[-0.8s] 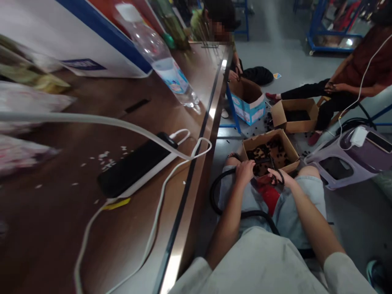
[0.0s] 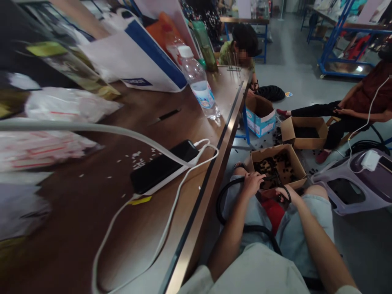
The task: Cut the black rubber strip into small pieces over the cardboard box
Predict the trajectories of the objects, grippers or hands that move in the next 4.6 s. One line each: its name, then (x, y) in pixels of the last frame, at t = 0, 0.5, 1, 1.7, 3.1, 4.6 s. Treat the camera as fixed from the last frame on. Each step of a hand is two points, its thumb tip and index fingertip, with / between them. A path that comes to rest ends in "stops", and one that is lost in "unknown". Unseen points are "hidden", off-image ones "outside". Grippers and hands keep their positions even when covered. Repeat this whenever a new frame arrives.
black-handled scissors: (282, 193) (283, 190) (282, 193) (283, 188) (282, 179) (276, 187)
right hand: (275, 188)/(277, 194) (277, 186)/(279, 192) (273, 185)/(277, 193) (273, 183)/(277, 191) (276, 174)/(276, 174) (269, 182)/(271, 185)

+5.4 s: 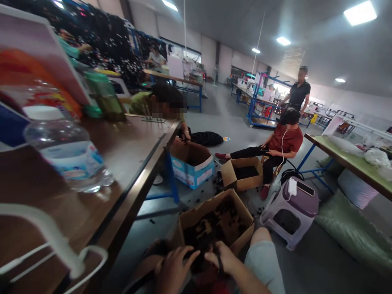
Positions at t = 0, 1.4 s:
black rubber strip: (140, 285) outside
black-handled scissors: (216, 256) (230, 240)
left hand: (194, 254)/(194, 253) (203, 252)/(200, 253)
right hand: (204, 257)/(209, 259) (220, 239)/(221, 237)

